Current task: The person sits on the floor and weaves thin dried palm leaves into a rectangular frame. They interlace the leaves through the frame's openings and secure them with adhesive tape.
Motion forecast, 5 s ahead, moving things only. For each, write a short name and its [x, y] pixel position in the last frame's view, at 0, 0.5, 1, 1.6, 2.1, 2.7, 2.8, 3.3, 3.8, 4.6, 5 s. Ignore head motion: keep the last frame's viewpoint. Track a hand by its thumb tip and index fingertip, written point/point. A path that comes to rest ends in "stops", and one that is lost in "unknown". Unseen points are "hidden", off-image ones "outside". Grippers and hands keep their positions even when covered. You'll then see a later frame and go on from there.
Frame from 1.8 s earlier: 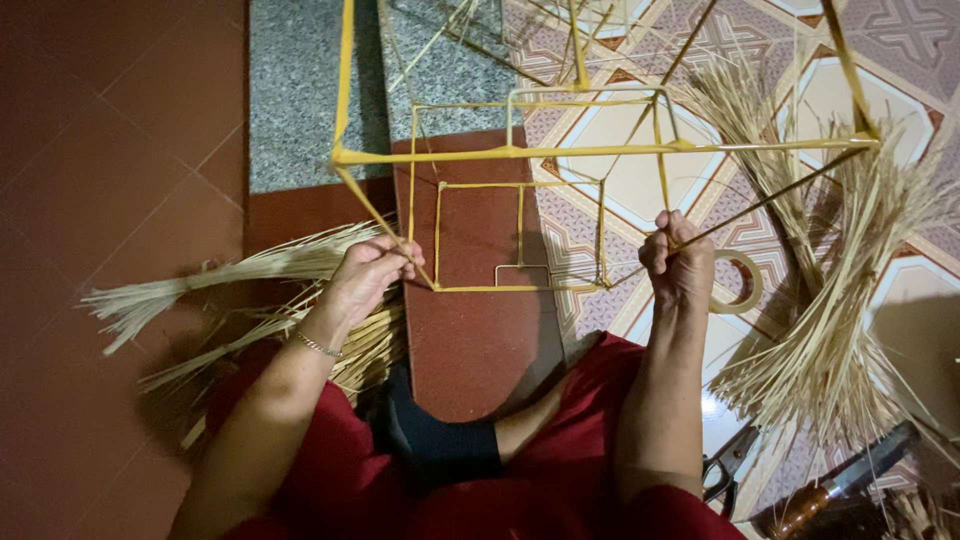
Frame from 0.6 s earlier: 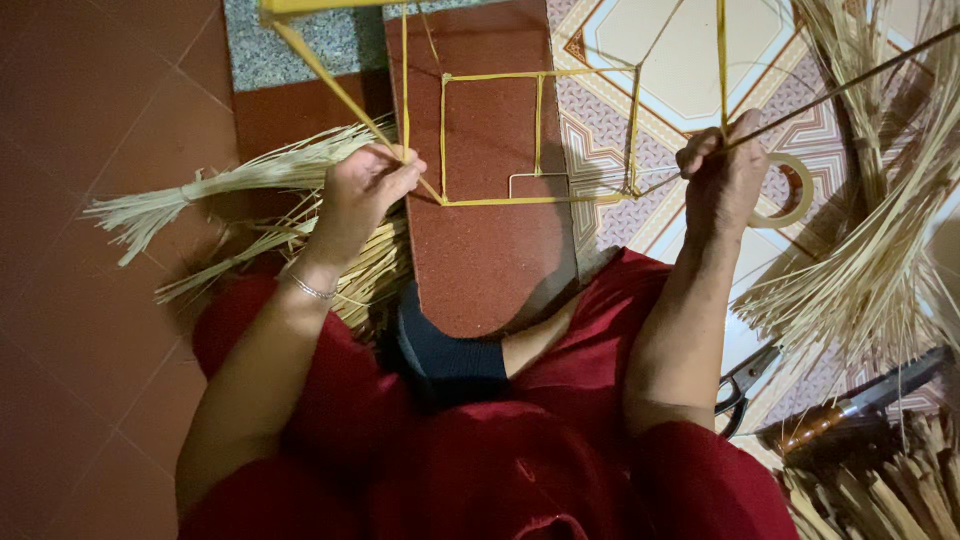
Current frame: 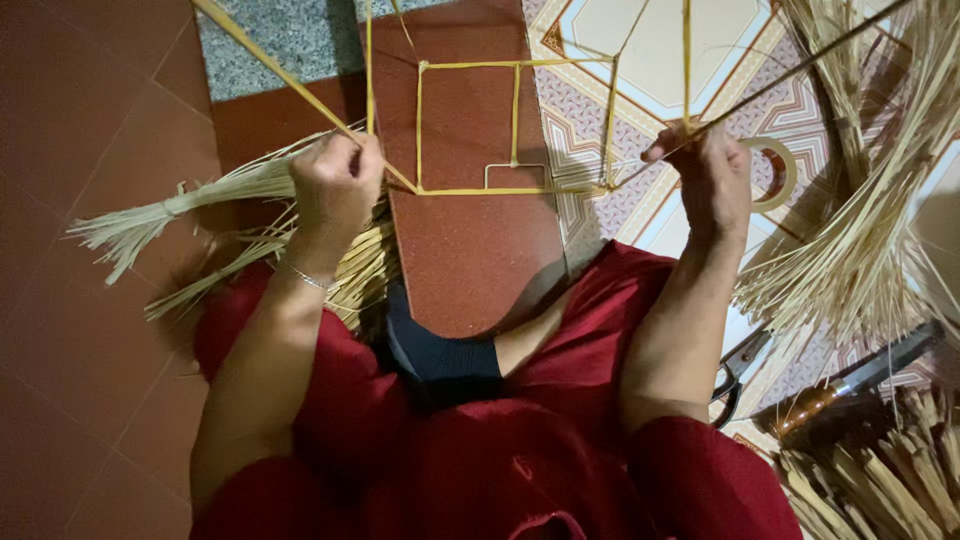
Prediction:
yellow rectangular wire basket frame: [528, 42] [528, 39] [504, 25] [485, 47] [502, 64] [491, 61] [491, 61] [487, 59] [487, 58] [487, 57] [494, 52]
left hand: [367, 132]/[368, 152] [357, 112]/[352, 123] [306, 93]/[300, 116] [329, 44]/[321, 81] [366, 49]/[370, 58] [404, 152]/[400, 154] [427, 210]/[421, 213] [458, 213]/[447, 217] [478, 233]/[472, 222] [474, 224]/[478, 221] [482, 217]/[480, 216]
right hand: [711, 129]/[680, 136] [701, 137]/[659, 136] [721, 121]/[669, 128] [666, 92]/[642, 80] [636, 61]/[621, 62] [565, 188]/[567, 179] [537, 226]/[533, 215] [535, 209]/[542, 197] [519, 217]/[525, 214] [514, 220]/[504, 209] [531, 199]/[525, 195]

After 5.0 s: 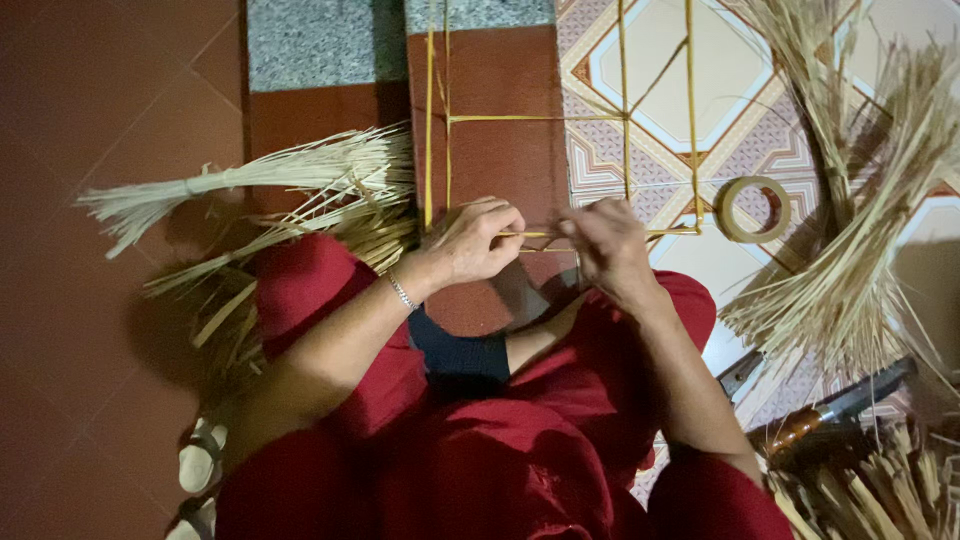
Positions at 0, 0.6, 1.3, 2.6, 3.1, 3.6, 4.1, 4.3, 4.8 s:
yellow rectangular wire basket frame: [547, 78] [567, 82] [559, 86] [560, 93] [556, 91] [556, 88] [553, 87] stops
left hand: [516, 237]/[515, 235] [562, 242]/[576, 234] [620, 252]/[629, 234] [667, 247]/[668, 239] [660, 239]/[657, 235] [662, 241]/[666, 240] [674, 242]/[669, 241] [688, 248]/[668, 242] [684, 240]/[676, 240]
right hand: [569, 224]/[564, 220] [638, 243]/[637, 225] [656, 243]/[654, 244] [676, 250]/[672, 241] [674, 249]/[673, 240] [678, 247]/[675, 248] [702, 192]/[680, 181] [687, 167]/[674, 167] [695, 143]/[683, 151]

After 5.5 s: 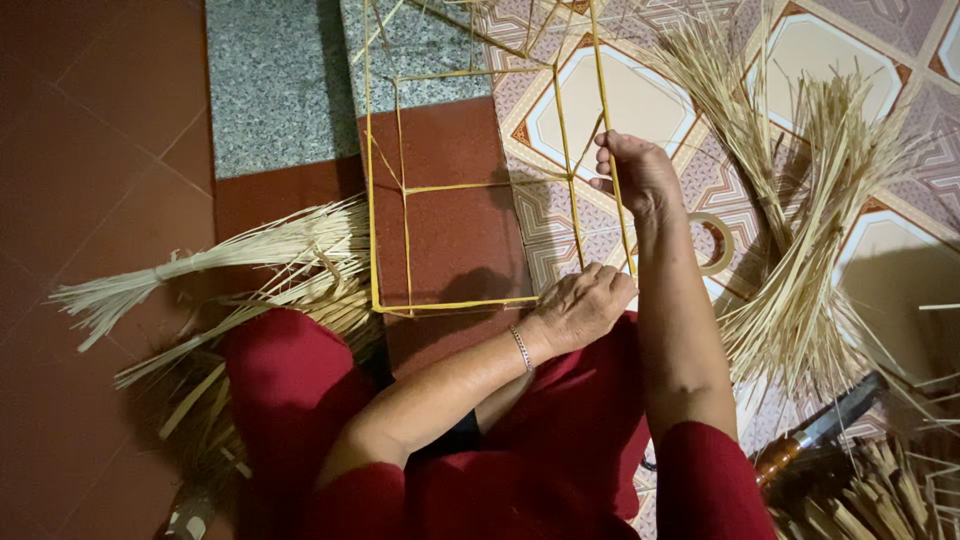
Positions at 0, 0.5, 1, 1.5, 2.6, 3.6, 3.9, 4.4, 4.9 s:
yellow rectangular wire basket frame: [486, 147] [483, 151] [482, 155] [482, 158] [488, 164] stops
left hand: [618, 294]/[619, 289] [611, 292]/[619, 284] [631, 292]/[628, 285] [630, 288]/[628, 292] [369, 205]/[388, 212] [382, 171]/[398, 174] [385, 171]/[390, 187] [389, 155]/[396, 164] [379, 153]/[386, 157]
right hand: [611, 133]/[599, 140] [633, 166]/[612, 180] [664, 280]/[617, 273] [648, 286]/[631, 289] [665, 283]/[658, 280] [662, 292]/[656, 278] [665, 297]/[656, 288] stops

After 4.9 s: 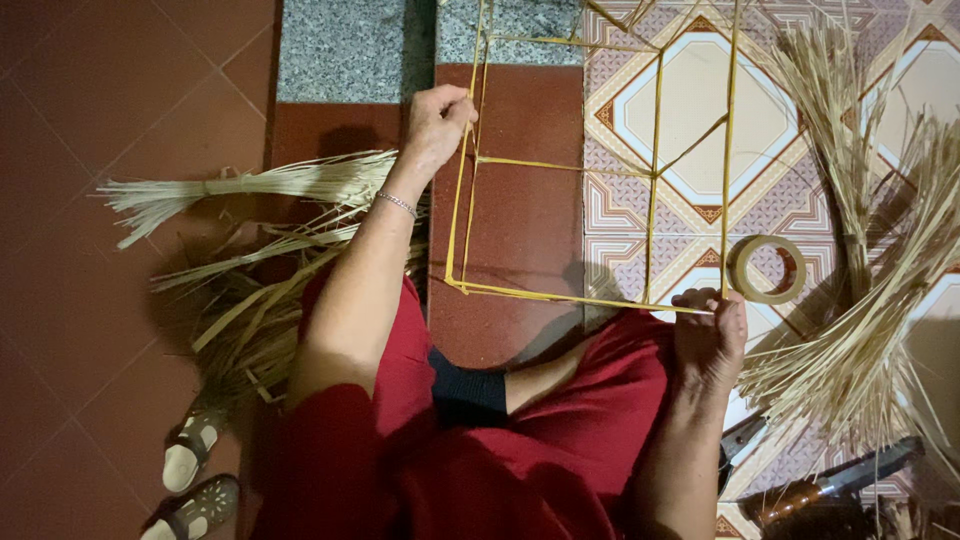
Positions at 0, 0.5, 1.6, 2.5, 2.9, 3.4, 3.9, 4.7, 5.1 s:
yellow rectangular wire basket frame: [582, 135] [580, 137] [586, 139] [588, 146] [598, 143] [603, 146] [609, 145] [611, 129] [645, 133]
left hand: [468, 103]/[472, 108] [470, 93]/[465, 107] [478, 289]/[474, 283] [545, 287]/[534, 287] [551, 285]/[549, 285] [556, 284]/[552, 284] [561, 279]/[557, 277] [523, 191]/[530, 189] [398, 146]/[417, 144]
right hand: [733, 310]/[720, 303] [735, 309]/[719, 305] [738, 295]/[726, 304] [746, 291]/[725, 284] [737, 294]/[734, 285] [730, 293]/[733, 294] [764, 297]/[732, 271] [666, 307]/[665, 292] [640, 351]/[654, 331]

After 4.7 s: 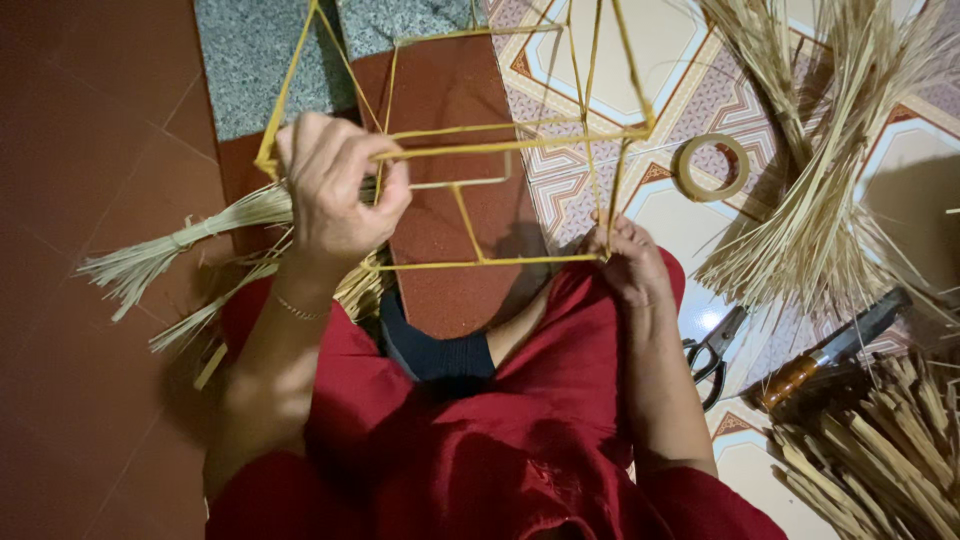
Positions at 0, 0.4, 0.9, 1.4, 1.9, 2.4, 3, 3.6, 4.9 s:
yellow rectangular wire basket frame: [473, 75] [491, 68] [527, 94] [526, 99] [498, 90] [478, 92] [469, 88] [467, 87] [459, 86]
left hand: [389, 159]/[388, 154] [275, 153]/[292, 147] [324, 182]/[339, 177] [293, 212]/[345, 202] [285, 187]/[316, 193] [430, 195]/[414, 177] [462, 151]/[467, 156] [473, 123]/[459, 136] [495, 153]/[477, 151]
right hand: [603, 234]/[601, 220] [555, 279]/[569, 257] [415, 262]/[446, 240] [360, 241]/[380, 228] [541, 189]/[546, 193] [485, 210]/[487, 183] [479, 222]/[481, 177] [468, 226]/[476, 181] [653, 112]/[647, 123]

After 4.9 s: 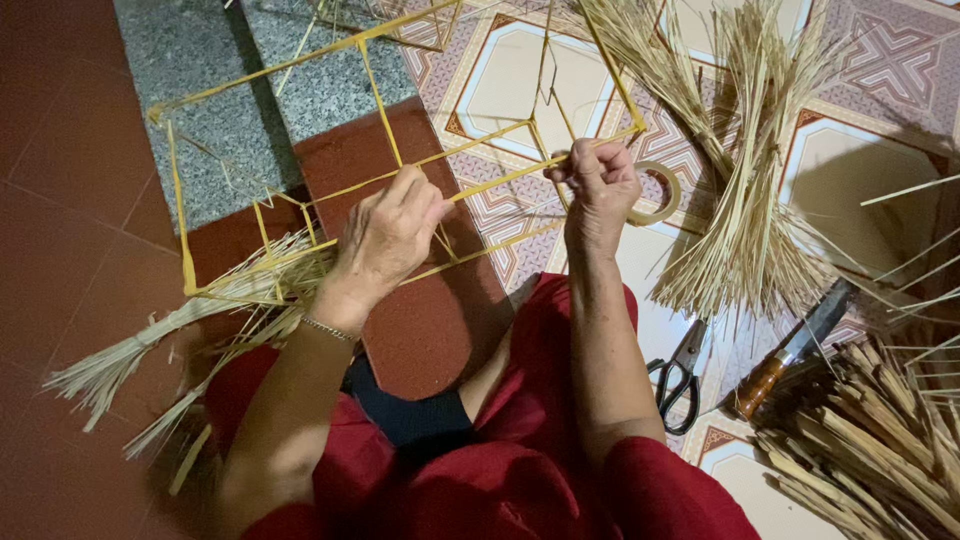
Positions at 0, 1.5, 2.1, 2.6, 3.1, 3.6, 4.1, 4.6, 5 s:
yellow rectangular wire basket frame: [408, 150] [444, 160] [435, 152] [430, 154] [442, 156] [439, 152] [437, 154] [448, 159] [442, 161]
left hand: [448, 204]/[431, 204] [338, 314]/[320, 314] [304, 283]/[318, 286] [268, 274]/[271, 269] [273, 260]/[263, 241] [332, 248]/[324, 239] [418, 252]/[415, 250] [441, 253]/[433, 261] [444, 259]/[437, 268]
right hand: [587, 148]/[585, 158] [600, 207]/[599, 198] [609, 186]/[603, 189] [648, 200]/[628, 203] [654, 160]/[637, 181] [555, 200]/[550, 193] [449, 232]/[461, 235] [461, 202]/[476, 217] [451, 164]/[481, 180]

